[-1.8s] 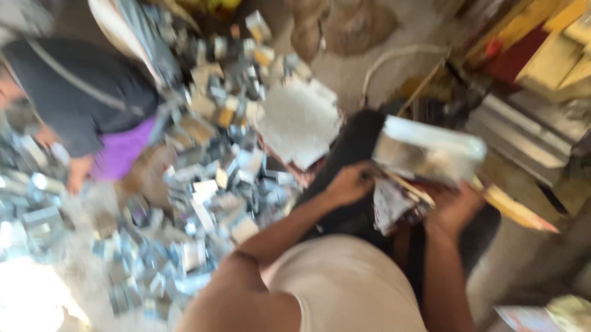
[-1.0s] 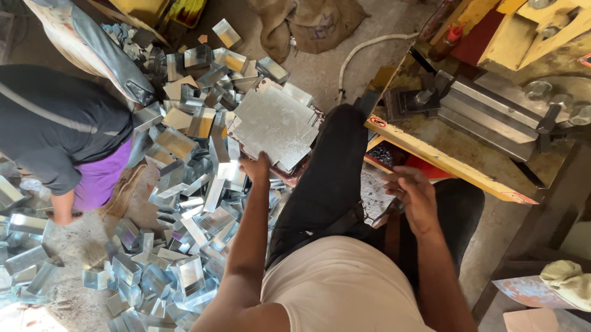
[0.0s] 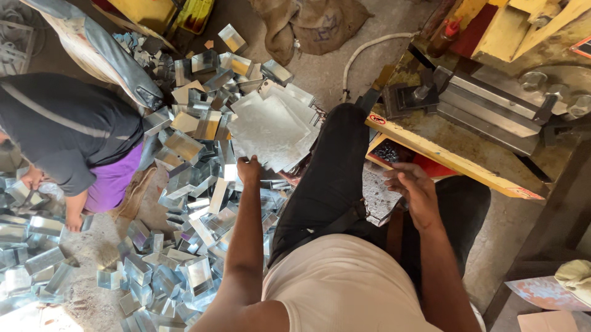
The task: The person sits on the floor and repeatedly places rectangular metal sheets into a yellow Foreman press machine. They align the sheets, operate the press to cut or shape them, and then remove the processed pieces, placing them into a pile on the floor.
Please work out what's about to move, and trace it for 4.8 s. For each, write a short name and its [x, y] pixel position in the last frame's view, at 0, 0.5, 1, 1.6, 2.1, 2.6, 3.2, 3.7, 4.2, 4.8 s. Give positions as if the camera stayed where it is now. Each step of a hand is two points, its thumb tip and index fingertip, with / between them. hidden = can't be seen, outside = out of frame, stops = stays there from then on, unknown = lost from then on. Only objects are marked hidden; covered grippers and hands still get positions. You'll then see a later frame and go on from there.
notched metal sheet: [269, 132] [338, 106] [464, 151] [462, 145] [480, 132] [475, 150] [442, 147] [459, 143] [480, 136] [470, 135]
left hand: [252, 154]/[248, 157] [285, 136]/[282, 132] [405, 152]/[405, 154] [406, 132]/[408, 138] [395, 123]/[405, 140] [420, 166]/[437, 157] [405, 154]/[406, 149] [414, 142]/[418, 140] [394, 127]/[408, 145] [423, 146]/[427, 143]
right hand: [401, 174]/[394, 167] [416, 187]/[407, 174] [481, 192]/[481, 176] [501, 183]/[499, 167] [543, 189]/[510, 168] [456, 219]/[443, 195] [471, 192]/[479, 180] [497, 191]/[502, 175] [546, 192]/[517, 169] [469, 175]/[462, 167]

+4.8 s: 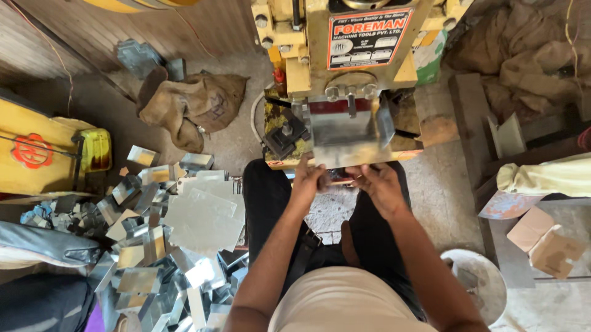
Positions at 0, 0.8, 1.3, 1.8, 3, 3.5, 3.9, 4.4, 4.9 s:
notched metal sheet: [349, 135] [350, 124] [361, 163] [347, 131] [344, 153] [217, 229] hidden hidden hidden
notched metal sheet: [205, 221] [205, 221] [205, 221] [205, 221] [205, 221] [197, 214] [204, 220] [255, 185] [346, 155]
left hand: [320, 165]/[324, 159] [341, 170]/[341, 167] [335, 173]/[339, 181] [326, 166]/[310, 145] [311, 189]/[304, 174] [216, 243]/[200, 251] [198, 237]/[203, 242] [230, 215]/[227, 214] [317, 167]/[322, 163]
right hand: [366, 166]/[359, 162] [372, 159]/[363, 157] [415, 149]/[378, 146] [367, 158]/[390, 127] [387, 147]/[379, 139] [254, 227]/[249, 205] [269, 226]/[261, 225] [351, 198]/[342, 192] [381, 186]/[380, 167]

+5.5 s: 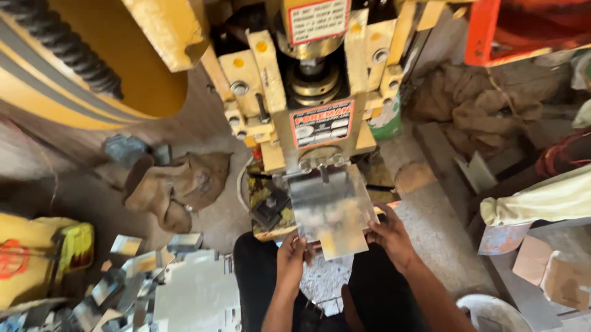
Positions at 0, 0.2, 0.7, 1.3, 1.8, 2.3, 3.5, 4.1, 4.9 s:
notched metal sheet: [332, 209] [329, 207] [331, 186] [339, 203] [331, 201] [329, 200] [338, 188] [331, 187] [334, 195]
left hand: [303, 240]/[306, 231] [298, 234]/[305, 233] [277, 230]/[297, 222] [325, 240]/[315, 218] [303, 233]/[309, 243] [289, 228]/[299, 240] [320, 217]/[314, 209] [318, 232]/[324, 229] [329, 210]/[335, 224]
right hand: [371, 222]/[371, 205] [369, 217]/[369, 201] [394, 195]/[371, 192] [354, 293]/[340, 291] [371, 221]/[371, 203] [377, 202]/[366, 211] [352, 223]/[343, 217] [341, 215]/[339, 216] [378, 200]/[355, 203]

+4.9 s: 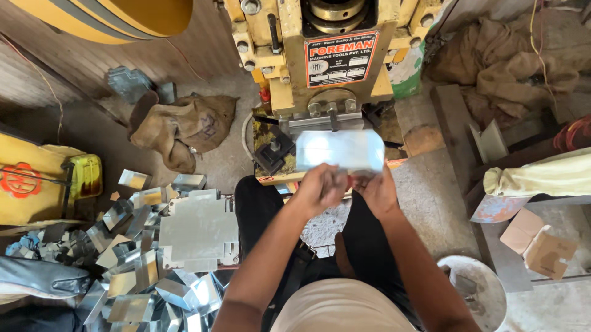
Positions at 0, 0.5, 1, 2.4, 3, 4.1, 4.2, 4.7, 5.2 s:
notched metal sheet: [340, 152] [344, 144] [340, 132] [234, 227] hidden hidden hidden hidden hidden
notched metal sheet: [199, 231] [199, 231] [199, 231] [199, 231] [202, 218] [198, 229] [203, 232] [202, 235] [193, 216]
left hand: [333, 166]/[337, 180] [315, 174]/[311, 157] [310, 158]/[300, 143] [253, 203]/[250, 197] [232, 208]/[218, 195] [205, 246]/[188, 247] [199, 257]/[188, 269] [197, 265]/[192, 273] [188, 226]/[177, 228]
right hand: [385, 162]/[360, 163] [359, 168]/[380, 144] [365, 152]/[378, 131] [268, 218]/[264, 197] [307, 209]/[300, 207] [319, 207]/[311, 206] [317, 205]/[310, 205] [318, 209]/[310, 208] [312, 212]/[305, 210]

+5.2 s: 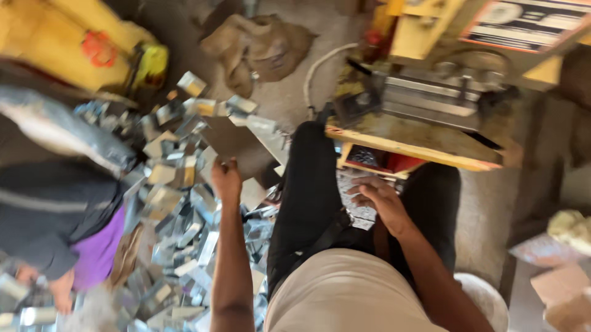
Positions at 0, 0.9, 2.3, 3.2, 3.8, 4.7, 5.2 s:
notched metal sheet: [238, 149] [427, 149] [438, 137] [427, 132] [429, 126] stops
left hand: [233, 157]/[221, 155] [369, 162]/[374, 156] [390, 165]/[382, 143] [363, 144]/[371, 148] [360, 131]/[379, 155] [375, 151]/[374, 139] [386, 181]/[391, 180]
right hand: [364, 187]/[355, 183] [447, 179]/[456, 159] [415, 254]/[398, 242] [453, 170]/[450, 156] [462, 134]/[444, 129] [415, 159]/[402, 163] [415, 158]/[411, 158]

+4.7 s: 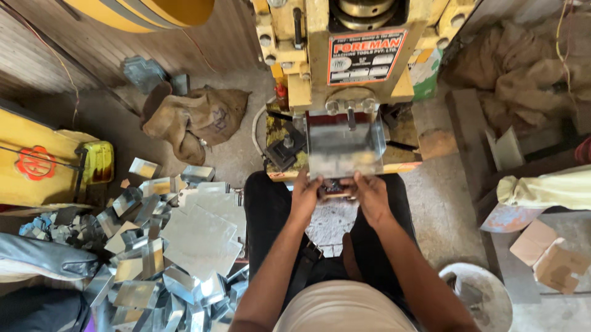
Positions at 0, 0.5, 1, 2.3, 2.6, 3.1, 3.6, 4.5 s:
notched metal sheet: [344, 146] [347, 142] [344, 135] [351, 136] [354, 133] [315, 185] outside hidden
notched metal sheet: [202, 243] [202, 243] [202, 243] [202, 243] [202, 243] [202, 243] [202, 243] [194, 216]
left hand: [320, 175]/[317, 165] [336, 200]/[343, 197] [340, 146]/[346, 160] [318, 156]/[307, 143] [329, 150]/[313, 131] [289, 214]/[286, 206] [225, 233]/[206, 230] [178, 232]/[165, 233]
right hand: [357, 171]/[348, 178] [357, 170]/[355, 171] [385, 173]/[366, 175] [368, 153]/[387, 135] [369, 146]/[383, 123] [371, 171]/[376, 164] [253, 265]/[246, 265] [345, 196]/[338, 193]

